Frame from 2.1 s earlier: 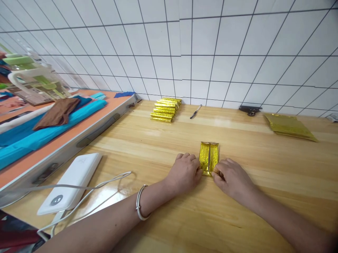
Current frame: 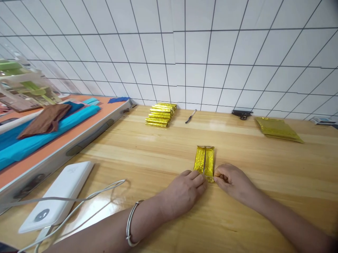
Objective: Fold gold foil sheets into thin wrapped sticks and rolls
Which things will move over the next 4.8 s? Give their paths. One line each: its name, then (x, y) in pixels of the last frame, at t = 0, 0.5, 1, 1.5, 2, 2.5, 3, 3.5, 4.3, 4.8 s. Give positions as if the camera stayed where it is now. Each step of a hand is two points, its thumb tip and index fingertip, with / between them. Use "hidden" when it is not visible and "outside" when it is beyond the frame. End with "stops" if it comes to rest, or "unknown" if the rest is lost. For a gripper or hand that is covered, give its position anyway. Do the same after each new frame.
folded gold foil sheet: (204, 163) (204, 162) (204, 163) (204, 162) (205, 163) (205, 163) (201, 164) (201, 176) (201, 166) (201, 168)
left hand: (203, 191)/(205, 187) (203, 192)/(207, 186) (203, 193)/(210, 183) (204, 193)/(208, 186) (204, 192)/(212, 183) (195, 204)/(209, 188) (196, 215)/(212, 198) (180, 182)/(186, 162) (194, 187)/(197, 160) (194, 193)/(197, 164)
right hand: (217, 177)/(220, 182) (218, 179)/(221, 183) (219, 178)/(221, 182) (221, 179)/(221, 182) (217, 192)/(211, 181) (210, 199)/(209, 181) (221, 194)/(213, 178) (218, 181)/(214, 170) (214, 182)/(212, 160) (207, 187)/(208, 163)

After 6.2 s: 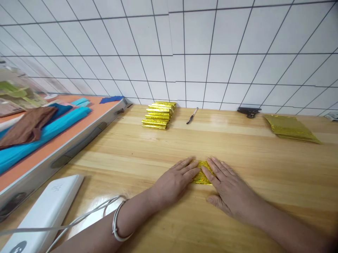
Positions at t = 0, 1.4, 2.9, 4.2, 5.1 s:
folded gold foil sheet: (202, 174) (201, 174) (210, 175) stops
right hand: (209, 197)/(203, 169) (210, 198)/(204, 169) (226, 194)/(220, 170) (225, 163)/(227, 166) (232, 166)/(227, 167)

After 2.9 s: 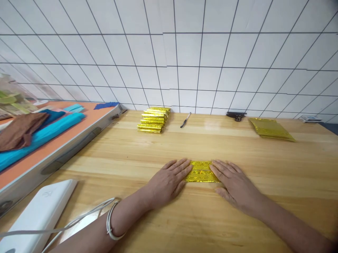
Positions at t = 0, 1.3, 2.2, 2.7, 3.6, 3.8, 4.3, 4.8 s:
folded gold foil sheet: (201, 171) (202, 171) (202, 171) (202, 171) (207, 178) stops
right hand: (216, 188)/(211, 167) (215, 160)/(217, 164) (220, 162)/(217, 164) (215, 161)/(213, 160) (222, 165)/(224, 167) (223, 166)/(226, 169) (223, 166)/(224, 168) (220, 169)/(217, 170)

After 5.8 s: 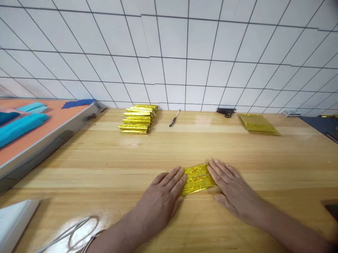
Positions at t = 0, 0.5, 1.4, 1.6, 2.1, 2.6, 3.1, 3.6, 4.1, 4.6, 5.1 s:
folded gold foil sheet: (197, 179) (197, 180) (205, 181) stops
left hand: (180, 197)/(188, 177) (180, 197)/(188, 179) (204, 182)/(213, 174) (201, 180)/(210, 172) (203, 181)/(214, 169) (200, 179)/(213, 168) (202, 181)/(214, 169) (205, 183)/(217, 174) (204, 183)/(215, 174) (203, 183)/(214, 171) (202, 182)/(213, 169)
right hand: (214, 195)/(208, 169) (212, 193)/(207, 170) (216, 193)/(210, 171) (220, 187)/(216, 166) (218, 190)/(214, 168) (218, 189)/(213, 168) (220, 190)/(212, 170) (222, 184)/(215, 168) (216, 170)/(217, 167) (216, 166)/(216, 167) (216, 168)/(214, 169)

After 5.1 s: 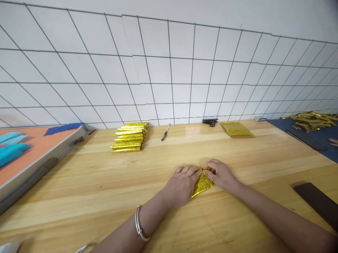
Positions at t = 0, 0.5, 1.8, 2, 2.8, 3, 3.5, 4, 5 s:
right hand: (207, 171)/(206, 172) (208, 175)/(203, 174) (209, 178)/(203, 173) (211, 177)/(203, 173) (208, 192)/(204, 175) (207, 192)/(204, 175) (207, 193)/(204, 175) (206, 200)/(205, 175) (201, 199)/(203, 175)

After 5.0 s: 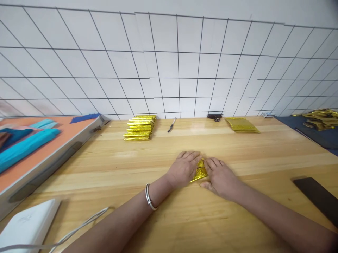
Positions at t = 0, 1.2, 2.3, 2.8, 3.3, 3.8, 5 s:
folded gold foil sheet: (199, 171) (192, 172) (191, 170) (193, 170) (202, 167) stops
left hand: (196, 167)/(203, 157) (179, 187)/(185, 179) (176, 183)/(180, 180) (179, 184)/(182, 184) (203, 178)/(211, 171) stops
right hand: (201, 183)/(204, 163) (211, 177)/(204, 170) (214, 176)/(209, 169) (213, 172)/(210, 169) (215, 167)/(214, 169) (215, 166)/(213, 168) (215, 169)/(207, 165)

